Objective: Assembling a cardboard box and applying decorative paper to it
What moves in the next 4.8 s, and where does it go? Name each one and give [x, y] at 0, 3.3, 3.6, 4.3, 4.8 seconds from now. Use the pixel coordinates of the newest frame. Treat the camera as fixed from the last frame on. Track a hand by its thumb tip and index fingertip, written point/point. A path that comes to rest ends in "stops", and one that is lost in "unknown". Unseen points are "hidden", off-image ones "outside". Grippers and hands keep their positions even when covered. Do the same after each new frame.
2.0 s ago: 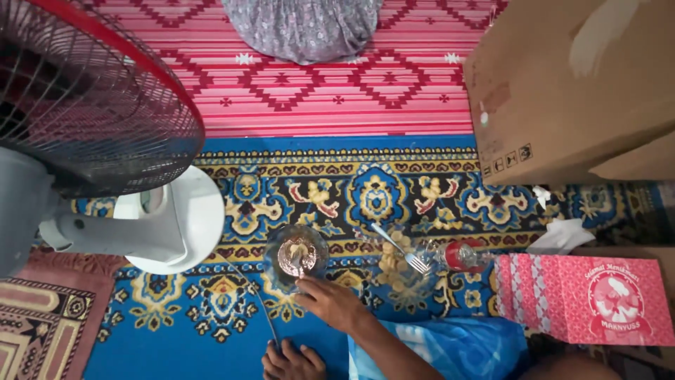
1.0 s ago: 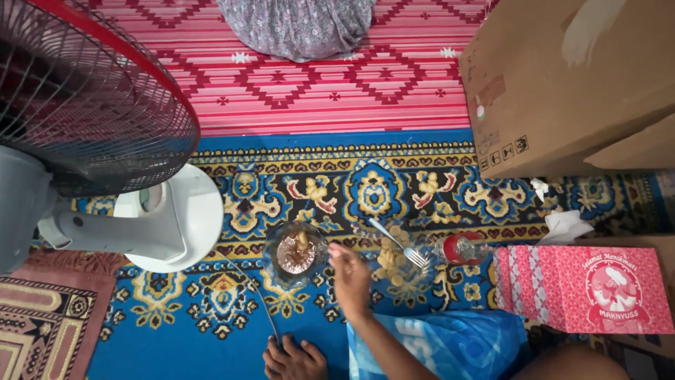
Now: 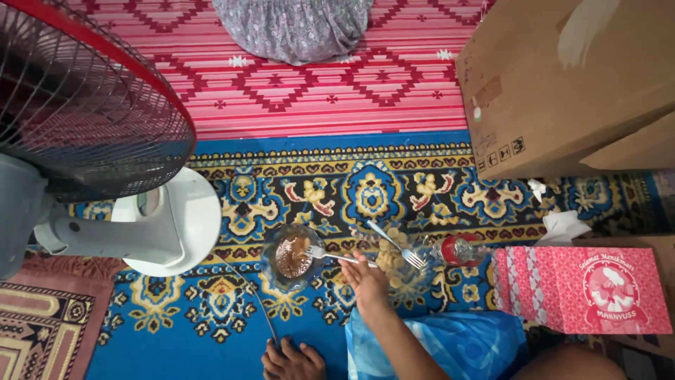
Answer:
right hand: [363, 258]/[353, 253] outside outside outside outside

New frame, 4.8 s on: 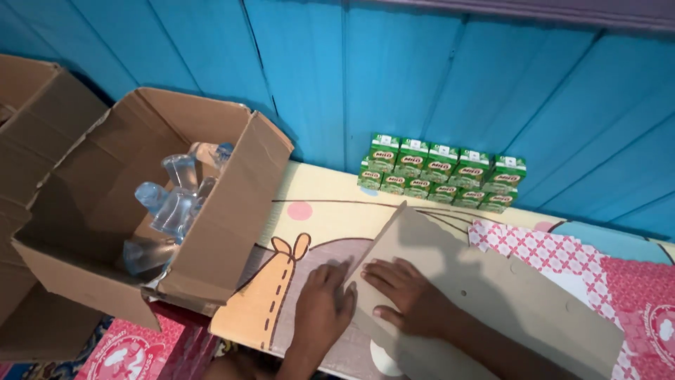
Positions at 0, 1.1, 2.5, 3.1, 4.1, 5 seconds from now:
flat cardboard box blank, grey with pink printed side: [475, 306] [470, 294] [460, 285] [456, 285] [461, 293] [461, 293]
left hand: [350, 293]/[349, 264] [373, 253]/[380, 244] [397, 197]/[404, 183] [388, 201]/[396, 187] [390, 217]/[391, 208] [391, 218]/[393, 210]
right hand: [377, 314]/[366, 274] [391, 281]/[383, 247] [409, 240]/[406, 215] [411, 242]/[405, 219] [397, 230]/[393, 200] [406, 230]/[402, 209]

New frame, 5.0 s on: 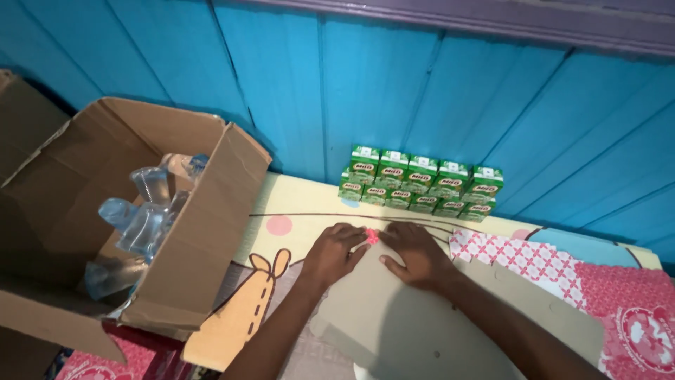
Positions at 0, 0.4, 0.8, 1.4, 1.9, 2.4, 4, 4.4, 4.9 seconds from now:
flat cardboard box blank, grey with pink printed side: [443, 320] [442, 318] [440, 318] [454, 319] [459, 322] [476, 325] [403, 309] [370, 291] [349, 290]
left hand: [367, 248]/[368, 239] [362, 247]/[366, 234] [357, 252]/[357, 231] [367, 293]/[377, 248] [354, 355]/[350, 313] [348, 369]/[342, 336] [317, 367]/[305, 340] [311, 327]/[305, 284] [447, 253]/[440, 248]
right hand: [383, 259]/[378, 236] [383, 259]/[382, 240] [383, 256]/[382, 233] [385, 258]/[378, 232] [384, 262]/[375, 240] [382, 270]/[375, 259] [562, 350]/[569, 330] [494, 349]/[494, 307] [474, 350]/[471, 308]

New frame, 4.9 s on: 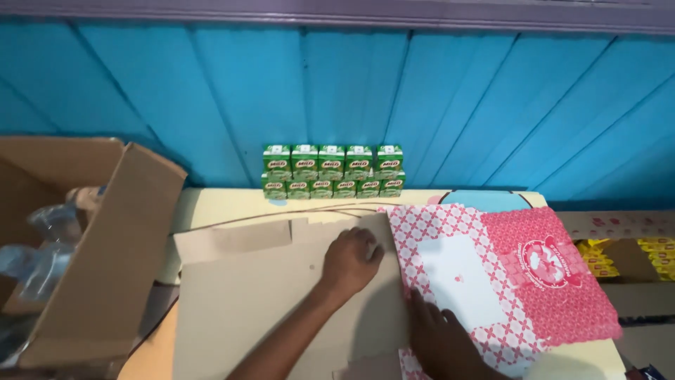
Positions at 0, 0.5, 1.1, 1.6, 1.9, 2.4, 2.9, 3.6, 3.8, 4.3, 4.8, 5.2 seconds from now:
flat cardboard box blank, grey with pink printed side: [293, 304] [291, 285] [282, 264] [287, 291] stops
left hand: [376, 249]/[370, 246] [379, 230]/[375, 228] [381, 235]/[377, 230] [380, 237]/[372, 241] [379, 233]/[371, 240] [379, 230]/[372, 233] [389, 232]/[373, 235] [385, 247]/[380, 249] [384, 247]/[379, 249] [383, 246]/[378, 254] [386, 244]/[379, 255] [386, 243]/[381, 248]
right hand: [421, 337]/[412, 298] [405, 289]/[409, 276] [376, 281]/[385, 237] [373, 275]/[387, 237] [372, 278]/[390, 236] [375, 288]/[392, 244] [380, 293]/[391, 250] [383, 311]/[397, 260] [383, 315]/[398, 263] [387, 329]/[400, 276] [390, 341]/[407, 282] [393, 354]/[411, 291]

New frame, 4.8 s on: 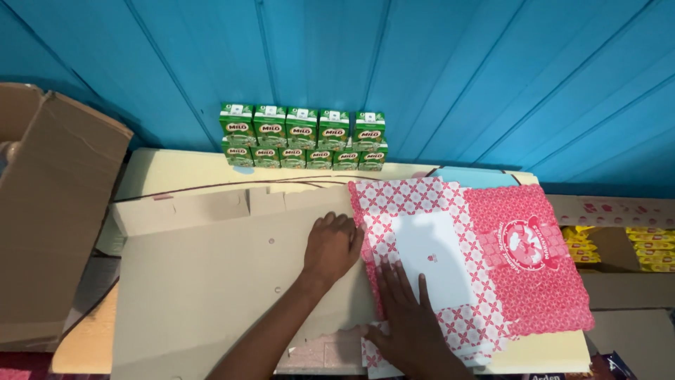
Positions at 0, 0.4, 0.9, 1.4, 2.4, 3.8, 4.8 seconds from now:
flat cardboard box blank, grey with pink printed side: [248, 278] [248, 279] [248, 276] [248, 276] [248, 269] [245, 259] [248, 260]
left hand: [359, 228]/[351, 239] [359, 227]/[353, 232] [360, 227]/[354, 232] [360, 226]/[355, 231] [357, 227]/[352, 229] [354, 228]/[354, 228] [314, 280]/[291, 241]
right hand: [359, 327]/[380, 268] [362, 340]/[383, 278] [366, 358]/[384, 292] [369, 365]/[386, 302] [354, 312]/[369, 256] [348, 233]/[355, 196] [372, 257]/[372, 250]

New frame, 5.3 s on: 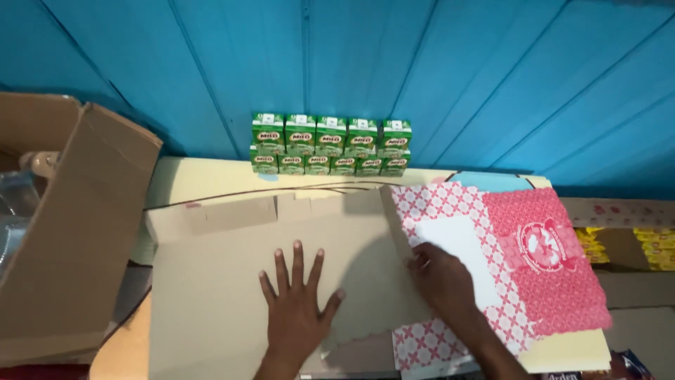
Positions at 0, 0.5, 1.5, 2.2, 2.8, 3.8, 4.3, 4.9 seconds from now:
flat cardboard box blank, grey with pink printed side: [285, 283] [287, 287] [287, 294] [286, 296] [288, 296] [291, 308] [295, 302] [294, 284]
left hand: [342, 293]/[318, 251] [355, 349]/[347, 326] [346, 323]/[348, 315] [371, 327]/[350, 312] [370, 335]/[351, 313] outside/[298, 358] [355, 368]/[356, 337] [395, 337]/[395, 317]
right hand: [412, 266]/[413, 255] [421, 334]/[414, 309] [423, 310]/[410, 301] [388, 322]/[413, 314] [403, 330]/[415, 311] [394, 358]/[387, 343] [380, 345]/[383, 338] [439, 326]/[433, 302]

